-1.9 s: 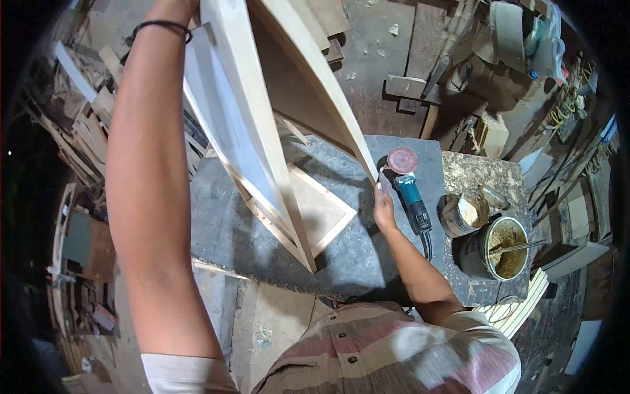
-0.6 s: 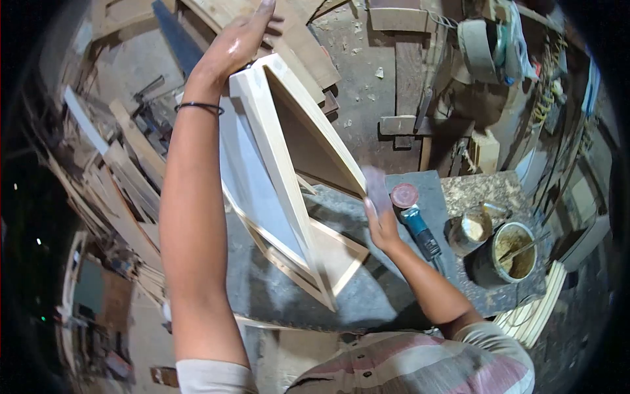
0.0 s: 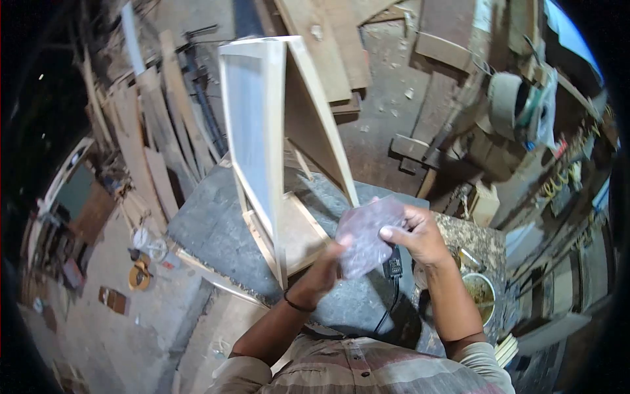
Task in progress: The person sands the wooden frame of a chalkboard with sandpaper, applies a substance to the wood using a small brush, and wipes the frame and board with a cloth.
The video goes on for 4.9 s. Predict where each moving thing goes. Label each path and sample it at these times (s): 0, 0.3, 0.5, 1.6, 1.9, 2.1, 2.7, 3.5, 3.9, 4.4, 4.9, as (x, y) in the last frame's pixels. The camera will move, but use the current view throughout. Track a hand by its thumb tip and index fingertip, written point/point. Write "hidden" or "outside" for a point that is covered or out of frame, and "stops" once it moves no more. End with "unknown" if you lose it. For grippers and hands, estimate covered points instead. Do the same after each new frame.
wooden A-frame chalkboard easel: (281, 138) (281, 138) (281, 138) (297, 176) (300, 183) (301, 179) (295, 174) (308, 161) (304, 174) (288, 165) (281, 157)
purple sandpaper sheet: (370, 234) (301, 205) (317, 144) hidden hidden hidden hidden hidden hidden (330, 265) (307, 287)
left hand: (344, 231)/(368, 215) (310, 209)/(309, 195) (326, 141)/(323, 129) (369, 227)/(362, 219) (373, 224)/(368, 214) (376, 224)/(370, 216) (384, 181)/(362, 159) (384, 185)/(367, 161) (367, 216)/(358, 200) (332, 273)/(338, 256) (302, 284)/(303, 277)
right hand: (382, 229)/(377, 218) (354, 102)/(363, 103) (256, 22)/(270, 15) (263, 60)/(248, 63) (258, 65)/(239, 65) (270, 62)/(245, 65) (256, 71)/(241, 66) (254, 39)/(244, 34) (260, 64)/(249, 65) (237, 23)/(243, 14) (318, 297)/(314, 289)

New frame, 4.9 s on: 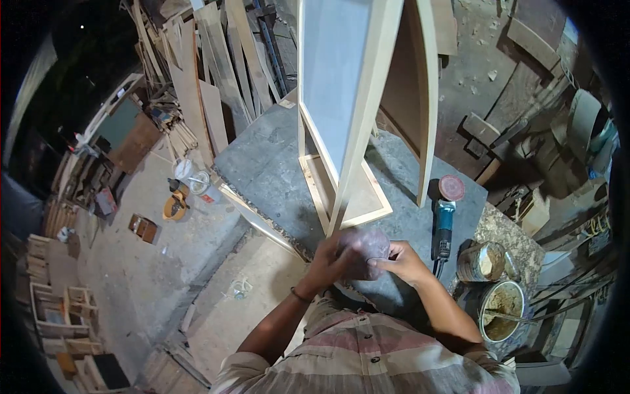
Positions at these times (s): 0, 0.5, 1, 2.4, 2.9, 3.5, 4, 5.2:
wooden A-frame chalkboard easel: (364, 103) (360, 97) (348, 110) (352, 112) (348, 111) (368, 108) (366, 88) (270, 83)
purple sandpaper sheet: (362, 252) (394, 264) (389, 260) (336, 241) (339, 236) (384, 234) (414, 230) (315, 196)
left hand: (359, 248)/(361, 240) (346, 193)/(343, 199) (331, 240)/(323, 234) outside outside outside (387, 80)/(359, 17) (198, 71)/(187, 48)
right hand: (371, 265)/(368, 255) (392, 265)/(387, 262) (387, 261)/(384, 251) (326, 251)/(327, 236) (331, 233)/(341, 218) (377, 236)/(371, 224) (415, 232)/(417, 227) (339, 29)/(343, 37)

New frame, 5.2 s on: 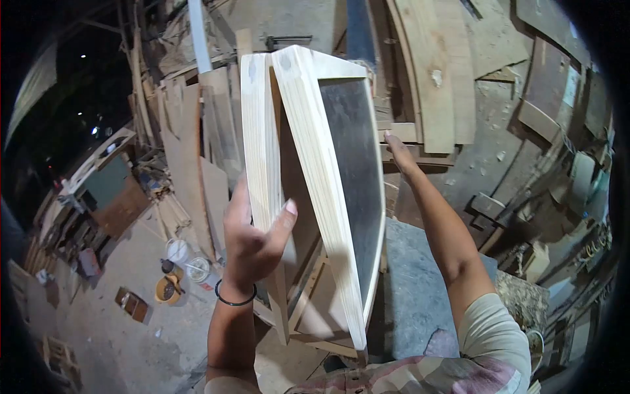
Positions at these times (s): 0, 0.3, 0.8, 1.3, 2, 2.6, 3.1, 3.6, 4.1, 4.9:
wooden A-frame chalkboard easel: (315, 192) (292, 196) (330, 196) (395, 199) (392, 199) (398, 198) (398, 197) (388, 208) (388, 225) (361, 228)
purple sandpaper sheet: (442, 345) (442, 345) (442, 345) (442, 345) (439, 344) (434, 350) (429, 356) (401, 368) (315, 279) (304, 290)
left hand: (287, 205)/(263, 160) (213, 194)/(204, 177) (206, 183)/(222, 175) (306, 132)/(324, 132) (303, 240)/(305, 246) (307, 266)/(302, 257) (309, 289)/(304, 282) (300, 229)/(296, 216) (315, 171)/(316, 168) (313, 176)/(316, 161)
right hand: (387, 131)/(383, 136) (378, 122)/(360, 130) (464, 145)/(451, 150) (497, 194)/(493, 199) (438, 351)/(455, 338) (436, 352)/(442, 353) (431, 357)/(437, 354) (407, 373)/(402, 359) (308, 280)/(318, 267) (293, 287)/(315, 277)

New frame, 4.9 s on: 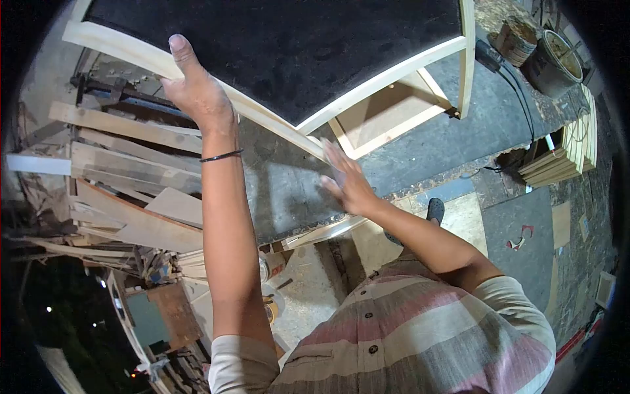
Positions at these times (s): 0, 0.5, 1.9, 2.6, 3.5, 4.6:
wooden A-frame chalkboard easel: (305, 49) (302, 50) (301, 45) (294, 40) (308, 10) (279, 37)
purple sandpaper sheet: (335, 169) (323, 151) (344, 164) (335, 157) (496, 123) (485, 84)
left hand: (177, 41)/(179, 46) (179, 39)/(184, 41) (179, 37)/(176, 42) (178, 39)/(181, 46) (177, 38)/(180, 47) (275, 121)/(264, 135)
right hand: (323, 179)/(327, 144) (312, 163)/(315, 131) (332, 173)/(342, 149) (330, 170)/(325, 144) (499, 124)/(498, 118) (487, 85)/(488, 75)

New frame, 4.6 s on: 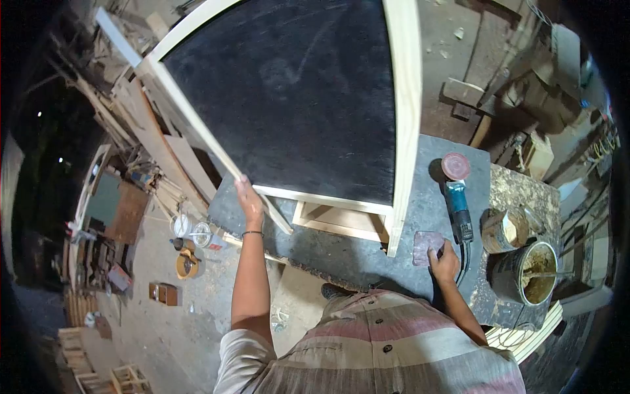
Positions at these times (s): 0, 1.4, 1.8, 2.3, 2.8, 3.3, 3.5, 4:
wooden A-frame chalkboard easel: (300, 113) (294, 106) (281, 101) (281, 103) (283, 114) (275, 117) (276, 117) (265, 112)
left hand: (243, 175)/(241, 173) (244, 179)/(239, 179) (243, 180)/(237, 178) stops

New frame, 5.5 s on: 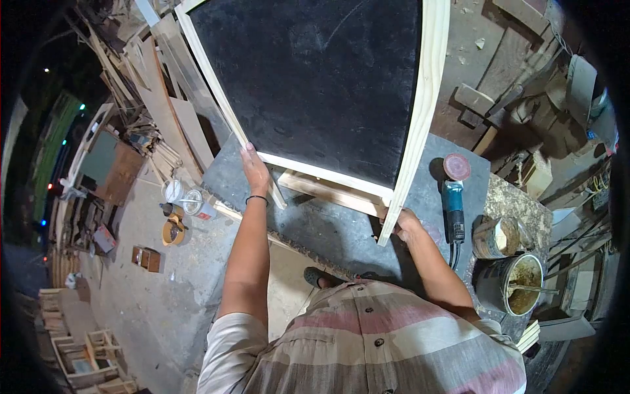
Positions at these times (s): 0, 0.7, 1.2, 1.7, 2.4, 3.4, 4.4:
wooden A-frame chalkboard easel: (315, 89) (316, 85) (317, 75) (307, 85) (393, 89) (338, 73) (340, 72)
small green-handled putty applicator: (503, 293) (503, 293) (503, 293) (503, 293) (510, 290) (455, 134) (431, 92)
left hand: (248, 143)/(244, 144) (249, 144)/(249, 144) (233, 116)/(212, 112) outside unknown
right hand: (386, 207)/(384, 209) (397, 220)/(398, 220) (423, 247)/(435, 231) (445, 235)/(450, 232) (505, 295)/(510, 293) (459, 170)/(460, 133) (440, 139)/(441, 109)

